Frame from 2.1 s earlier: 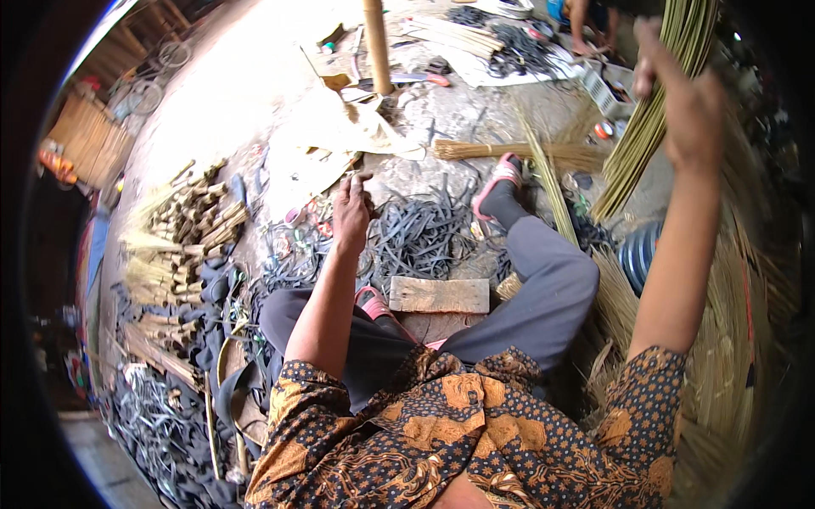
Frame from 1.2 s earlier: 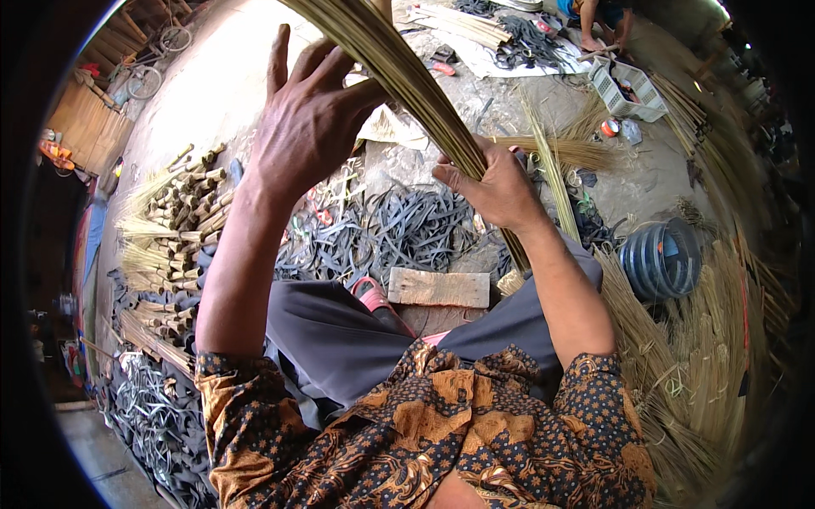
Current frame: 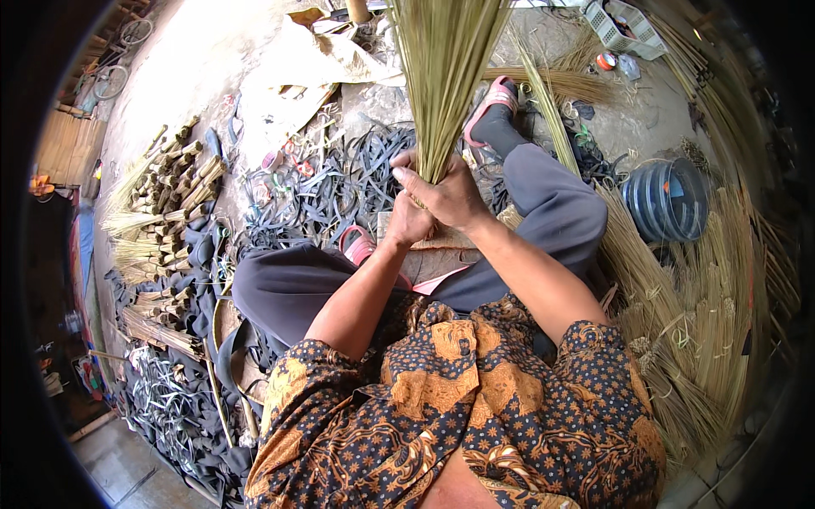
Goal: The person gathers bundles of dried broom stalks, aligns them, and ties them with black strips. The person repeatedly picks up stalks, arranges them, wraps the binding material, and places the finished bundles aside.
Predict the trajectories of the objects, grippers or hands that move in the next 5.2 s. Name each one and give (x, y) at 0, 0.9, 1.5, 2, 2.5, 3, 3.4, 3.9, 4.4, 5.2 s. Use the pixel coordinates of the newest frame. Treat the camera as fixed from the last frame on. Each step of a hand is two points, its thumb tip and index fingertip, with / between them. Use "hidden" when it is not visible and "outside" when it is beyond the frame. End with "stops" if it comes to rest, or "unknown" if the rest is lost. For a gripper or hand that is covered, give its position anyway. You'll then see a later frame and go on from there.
greenish broom stalk bundle: (442, 83) (469, 83) (522, 46) (502, 26) (534, 20) (419, 18) (349, 53) (381, 40) (413, 56) (426, 49)
black rubber strip: hidden hidden hidden hidden hidden hidden hidden (457, 159) (402, 161) (375, 146)
left hand: (445, 194)/(443, 176) (461, 217)/(460, 207) (491, 190)/(473, 178) (482, 216)/(473, 210) (463, 202)/(450, 187) (369, 125)/(355, 116) (335, 122)/(323, 120) (338, 133)/(323, 128) (354, 129)/(346, 127) (364, 141)/(354, 131)
right hand: (397, 170)/(394, 160) (427, 177)/(425, 173) (460, 119)/(451, 116) (450, 122)/(437, 106) (446, 115)/(439, 117) (448, 112)/(443, 120) (441, 173)/(442, 186) (450, 160)/(448, 158) (388, 148)/(379, 156) (391, 159)/(386, 177)

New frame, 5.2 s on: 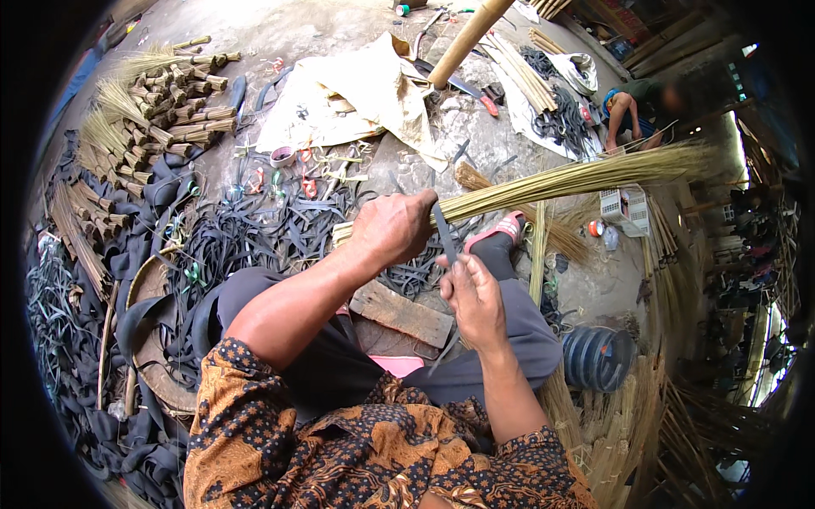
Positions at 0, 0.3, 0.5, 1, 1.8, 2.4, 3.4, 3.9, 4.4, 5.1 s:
greenish broom stalk bundle: (528, 190) (567, 230) (557, 271) (541, 225) (571, 239) (532, 233) (567, 237) (545, 243) (511, 245) (522, 160)
black rubber strip: (447, 242) (460, 262) (463, 296) (444, 211) (460, 271) (438, 247) (474, 269) (459, 261) (450, 253) (458, 220)
left hand: (429, 225)/(423, 209) (462, 291)/(461, 271) (467, 341)/(455, 334) (435, 259)/(427, 255) (461, 301)/(444, 291) (430, 272)/(428, 256) (492, 276)/(462, 282) (457, 273)/(442, 256) (446, 270)/(430, 248) (461, 227)/(450, 216)
right hand: (458, 262)/(438, 272) (477, 277)/(475, 276) (465, 283)/(464, 275) (445, 227)/(450, 233) (482, 291)/(479, 292) (470, 223)/(438, 242) (488, 303)/(486, 307) (489, 267)/(492, 245) (457, 264)/(468, 274) (464, 244)/(479, 241)

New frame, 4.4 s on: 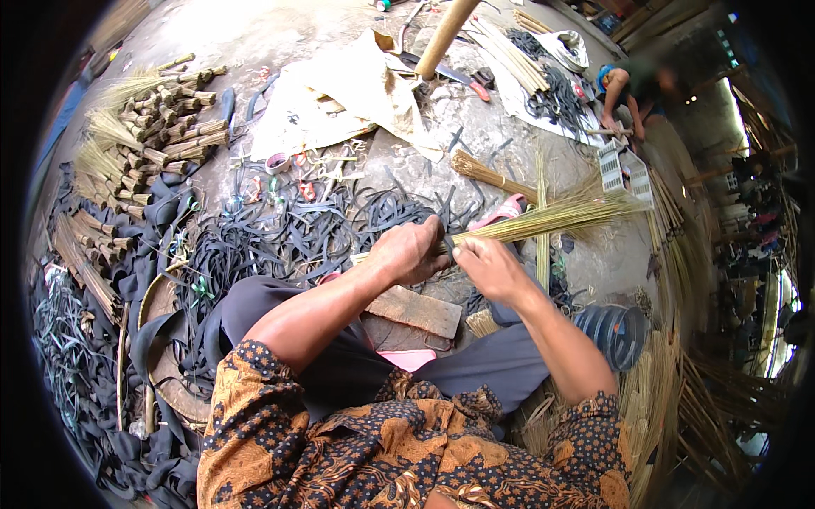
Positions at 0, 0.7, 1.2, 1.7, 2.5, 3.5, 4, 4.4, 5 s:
greenish broom stalk bundle: (509, 229) (512, 142) (529, 144) (452, 130) (410, 145) (100, 69) hidden hidden hidden
black rubber strip: (448, 243) (452, 209) (462, 211) (449, 276) (428, 281) (119, 87) hidden hidden hidden
left hand: (446, 260)/(429, 240) (456, 216)/(445, 205) (468, 226)/(462, 205) (492, 207)/(480, 216) (446, 238)/(428, 253) (99, 102)/(96, 122) (338, 108)/(339, 110) (391, 162)/(381, 163) (361, 146)/(360, 149)
right hand: (456, 253)/(468, 263) (460, 233)/(475, 228) (480, 234)/(492, 211) (419, 328)/(424, 326) (455, 292)/(457, 278) (460, 300)/(458, 299) (567, 324)/(567, 313) (586, 492)/(586, 493) (565, 465)/(552, 479)

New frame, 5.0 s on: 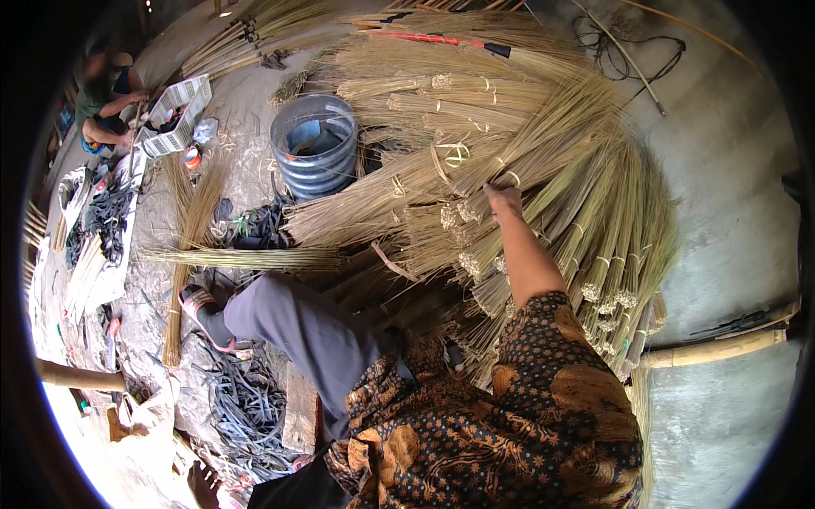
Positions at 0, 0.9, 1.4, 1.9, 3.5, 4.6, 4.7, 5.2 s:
tan tied stalk bundle: (535, 153) (565, 167) (518, 130) (539, 122) (517, 147) stops
yellow-green broom stalk bundle: hidden hidden hidden hidden (586, 196) (122, 356) (113, 290) (191, 258)
left hand: (194, 465)/(196, 459) (191, 461)/(196, 453) (195, 457)/(197, 454) (193, 464)/(194, 458) (184, 472)/(193, 462) (99, 345)/(104, 311) (108, 389)/(85, 320) (197, 421)/(183, 416)
right hand: (486, 185)/(506, 195) (506, 196)/(503, 193) (489, 202)/(476, 194) (521, 136)/(534, 147) (576, 203)/(573, 210) (196, 401)/(181, 364) (152, 357)/(139, 321) (183, 204)/(178, 218)

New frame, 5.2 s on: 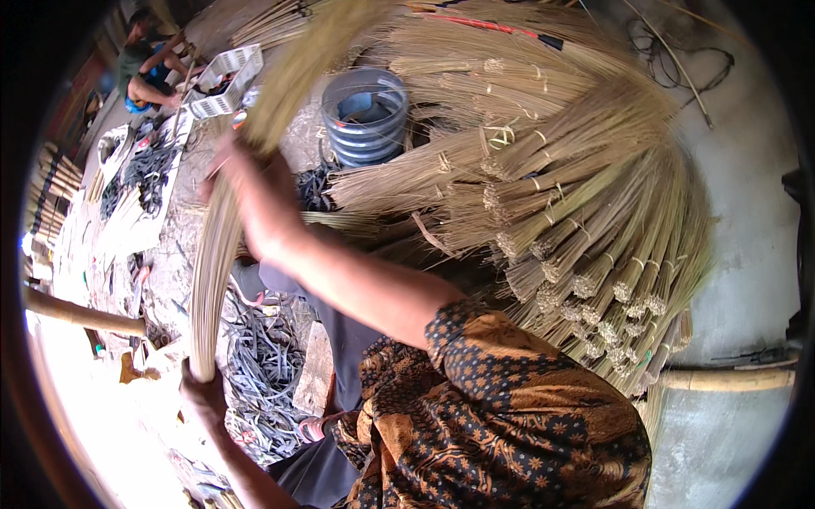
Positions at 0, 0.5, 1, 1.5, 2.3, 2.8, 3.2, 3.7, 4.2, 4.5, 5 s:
yellow-green broom stalk bundle: (232, 204) (144, 417) (258, 340) (269, 348) (269, 352) (255, 359) (199, 382) (208, 336) (174, 345) (196, 371) (194, 371)
loose bunch of broom stalks: hidden hidden hidden hidden (287, 325) (254, 263) (304, 160) (259, 205) stops
left hand: (211, 366)/(198, 360) (202, 436)/(217, 447) (311, 350)/(321, 359) (300, 358)/(305, 355) (300, 361)/(308, 356) (292, 362)/(296, 372) (248, 384)/(255, 390) (264, 361)/(264, 366) (249, 366)/(245, 361) (276, 377)/(264, 374) (266, 370)/(249, 365)
right hand: (231, 146)/(225, 161) (244, 285)/(249, 281) (293, 359)/(312, 360) (289, 351)/(295, 354) (293, 355)/(297, 352) (244, 301)/(257, 296) (317, 187)/(325, 174) (226, 211)/(238, 185) (192, 404)/(191, 401) (244, 414)/(239, 410) (227, 415)/(222, 408)

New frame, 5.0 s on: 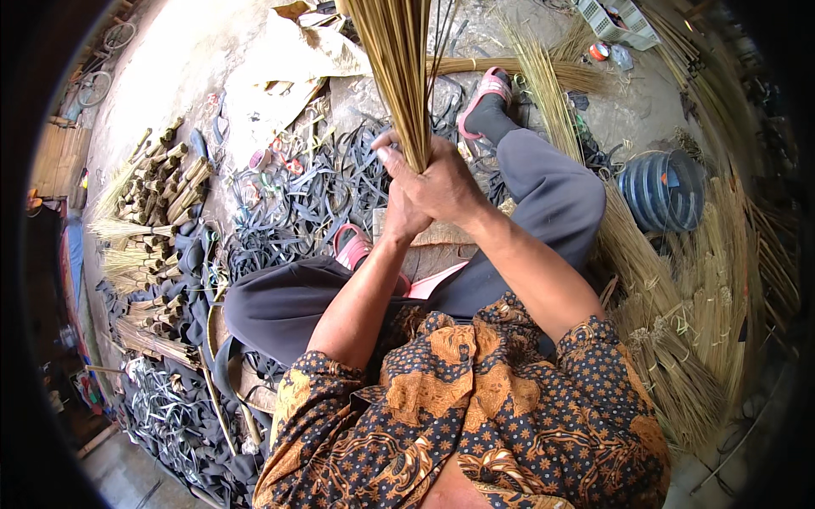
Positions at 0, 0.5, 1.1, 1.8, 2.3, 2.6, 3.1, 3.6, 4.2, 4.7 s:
yellow-green broom stalk bundle: (407, 95) (418, 94) (529, 91) (528, 43) (489, 61) (355, 44) (316, 70) (367, 39) (453, 56) (458, 55)
black rubber strip: hidden hidden hidden hidden hidden hidden hidden (417, 122) (366, 120) (412, 153)
left hand: (439, 183)/(432, 159) (447, 197)/(444, 179) (487, 215)/(471, 216) (479, 211)/(466, 199) (436, 188)/(424, 176) (346, 127)/(333, 128) (316, 133)/(306, 131) (331, 132)/(313, 130) (367, 141)/(351, 109) (406, 184)/(399, 159)
right hand: (388, 161)/(387, 149) (411, 177)/(409, 174) (491, 105)/(480, 89) (456, 134)/(455, 134) (438, 111)/(423, 111) (435, 141)/(434, 149) (418, 183)/(418, 194) (424, 137)/(422, 136) (374, 122)/(382, 139) (432, 156)/(427, 157)

